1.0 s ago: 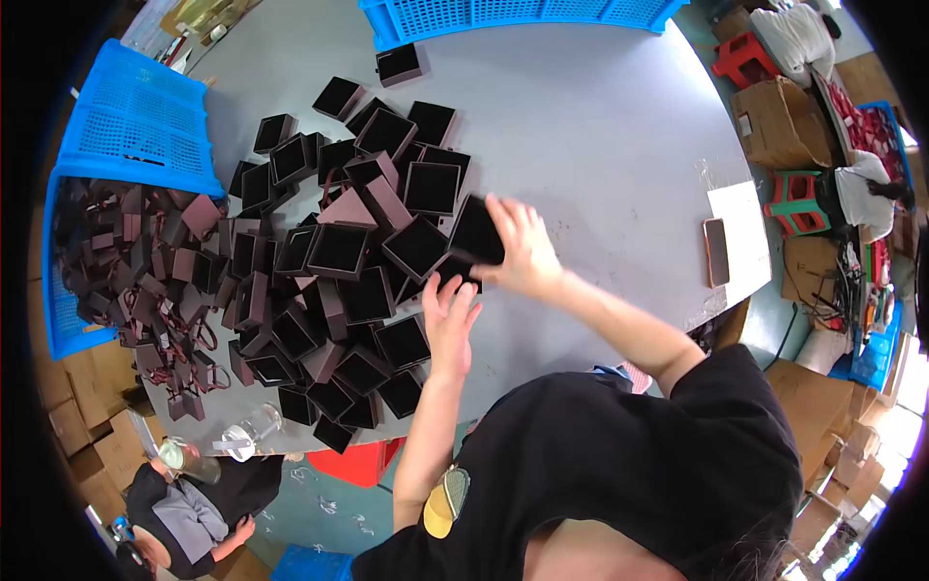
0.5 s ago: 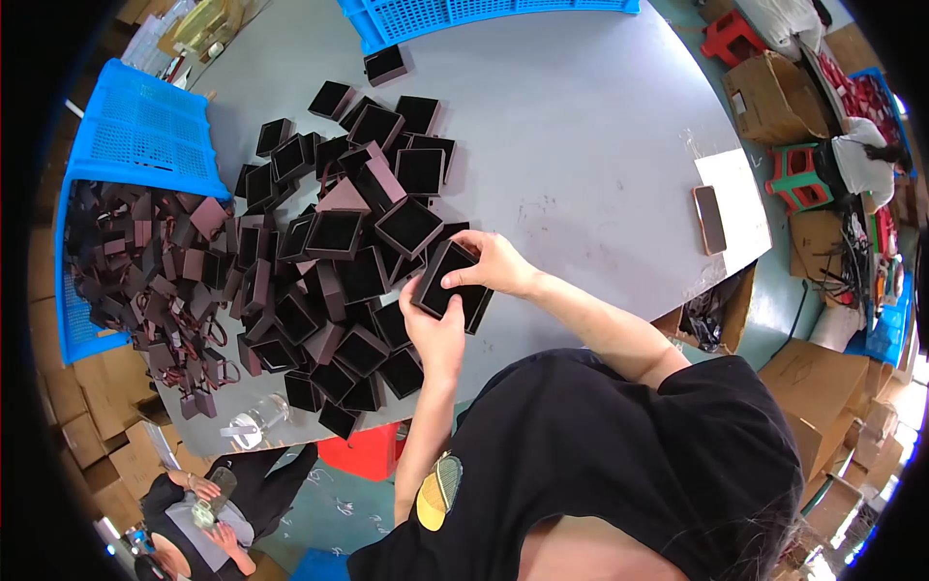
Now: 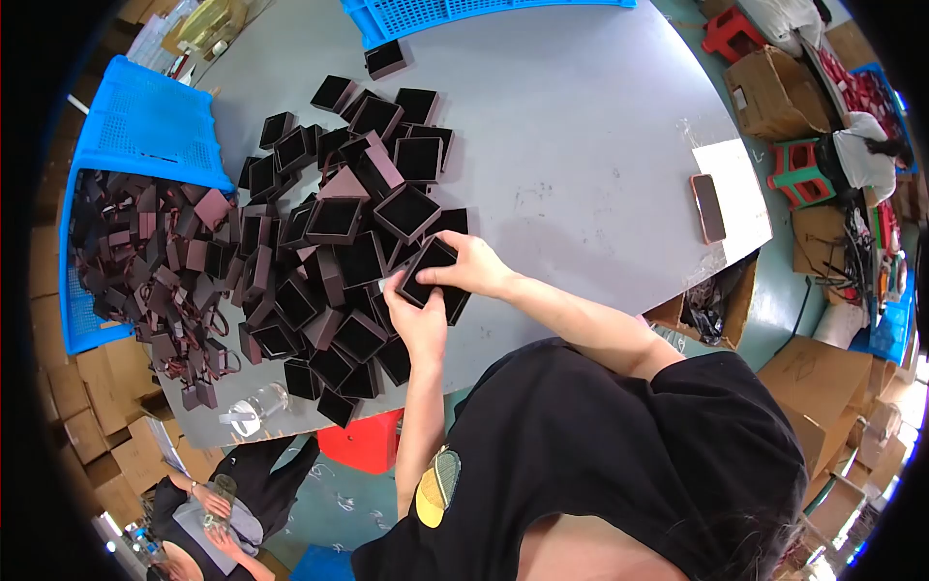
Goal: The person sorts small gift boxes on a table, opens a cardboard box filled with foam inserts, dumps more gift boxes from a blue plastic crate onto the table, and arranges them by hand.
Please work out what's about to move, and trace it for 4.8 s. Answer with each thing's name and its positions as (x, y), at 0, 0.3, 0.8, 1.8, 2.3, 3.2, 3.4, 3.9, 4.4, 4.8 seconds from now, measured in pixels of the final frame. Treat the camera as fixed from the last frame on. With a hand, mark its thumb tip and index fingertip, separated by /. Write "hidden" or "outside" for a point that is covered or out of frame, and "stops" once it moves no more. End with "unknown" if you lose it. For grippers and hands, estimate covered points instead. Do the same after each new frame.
black-lined gift box tray: (425, 272) (424, 291) (227, 330) hidden hidden hidden hidden hidden hidden hidden
black-lined gift box tray: (454, 302) (454, 302) (454, 302) (389, 354) (399, 394) (263, 249) (263, 249) (263, 249) (263, 249) hidden
black-lined gift box tray: (433, 138) (433, 138) (433, 138) (441, 150) (453, 128) (284, 244) (284, 244) (284, 244) hidden hidden
black-lined gift box tray: (450, 225) (450, 225) (450, 225) (450, 225) (450, 225) (457, 235) (472, 234) (368, 246) (334, 258) (334, 258)
black-lined gift box tray: (399, 305) (399, 305) (399, 305) (399, 305) (399, 305) (399, 305) (400, 303) (289, 324) (256, 262) (256, 262)
left hand: (433, 287)/(400, 273) (426, 305)/(390, 289) (229, 338)/(226, 333) (405, 362)/(383, 369) (380, 403)/(374, 401) (417, 332)/(404, 326) (430, 321)/(420, 320) (311, 349)/(293, 349) (263, 419)/(240, 444) (253, 407)/(235, 426)
right hand: (433, 272)/(435, 236) (458, 279)/(432, 246) (456, 227)/(444, 220) (429, 160)/(450, 144) (451, 122)/(456, 119) (458, 218)/(467, 206) (468, 218)/(477, 210) (354, 229)/(365, 225) (414, 93)/(400, 64) (402, 71)/(380, 59)

